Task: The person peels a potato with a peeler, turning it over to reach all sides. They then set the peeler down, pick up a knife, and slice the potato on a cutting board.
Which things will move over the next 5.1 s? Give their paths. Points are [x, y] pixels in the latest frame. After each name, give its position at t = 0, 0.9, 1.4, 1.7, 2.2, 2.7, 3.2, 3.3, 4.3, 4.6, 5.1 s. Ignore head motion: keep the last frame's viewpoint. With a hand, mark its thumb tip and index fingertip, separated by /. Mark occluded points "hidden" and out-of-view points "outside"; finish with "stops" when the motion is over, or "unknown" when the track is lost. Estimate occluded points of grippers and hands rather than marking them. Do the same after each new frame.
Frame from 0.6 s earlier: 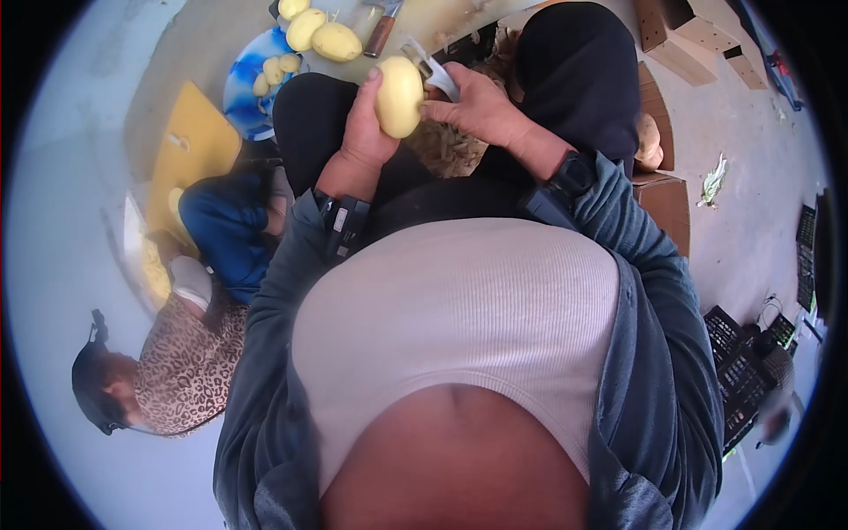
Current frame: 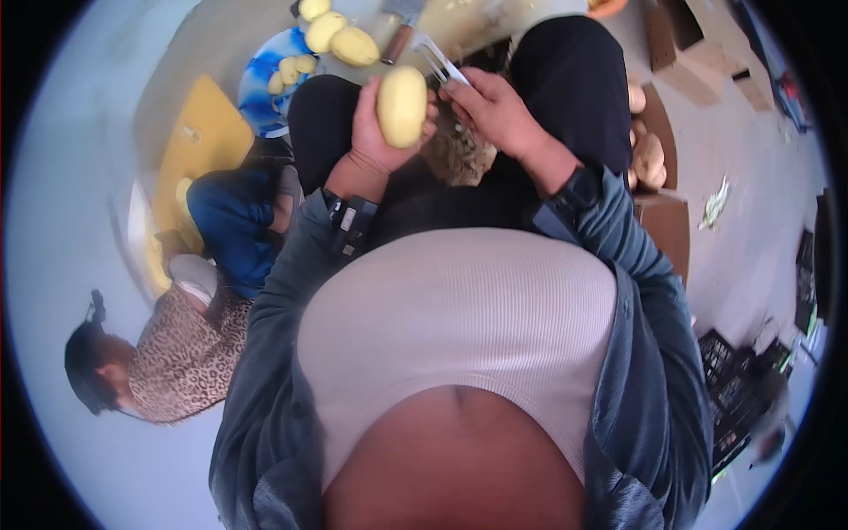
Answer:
large peeled potato: [401, 106] [345, 99] [352, 27] [368, 56] [387, 64] [400, 61] [407, 64] [406, 66] [367, 66] [365, 73] [383, 67]
silver vegetable peeler: [441, 65] [443, 71] [666, 78] [665, 165] [672, 186] [633, 151] [628, 151] [630, 150] hidden hidden hidden
cleaver with wooden handle: [404, 15] [404, 15] [404, 15] [404, 15] [404, 15] [404, 15] [404, 15] [404, 15] [404, 15] outside outside
left hand: [376, 78]/[419, 80] [320, 80]/[359, 70] [334, 6]/[358, 7] [358, 38]/[380, 42] [376, 40]/[395, 46] [387, 36]/[407, 44] [394, 39]/[418, 47] [393, 41]/[417, 48] [348, 46]/[348, 59] [352, 55]/[351, 68] [376, 48]/[375, 57]
right hand: [448, 84]/[445, 99] [439, 92]/[443, 103] [655, 90]/[646, 89] [659, 178]/[655, 175] [662, 202]/[665, 191] [625, 167]/[634, 147] [613, 170]/[624, 149] [617, 171]/[627, 152] outside [377, 45]/[381, 27] [434, 37]/[439, 15]

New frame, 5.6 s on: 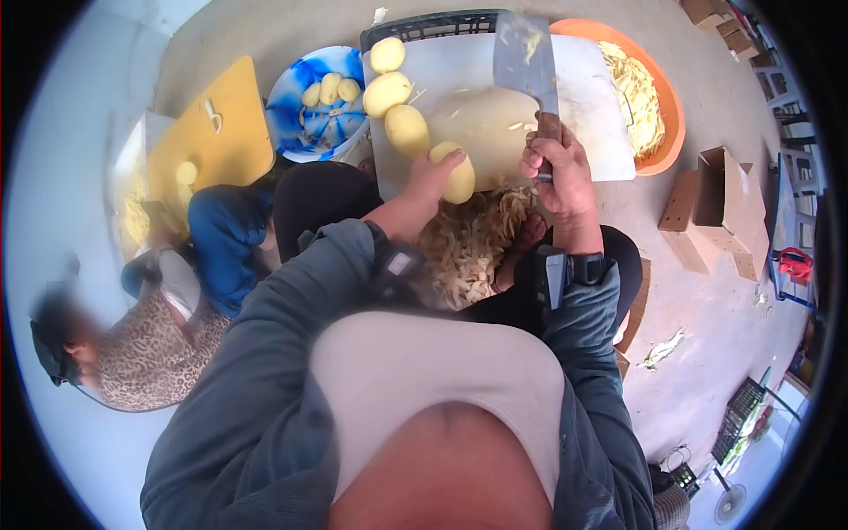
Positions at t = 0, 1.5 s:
large peeled potato: [453, 172] [452, 130]
cleaver with wooden handle: [529, 69] [473, 126]
left hand: [462, 151]/[453, 149] [469, 127]/[451, 115]
right hand: [538, 139]/[538, 125] [501, 201]/[505, 184]

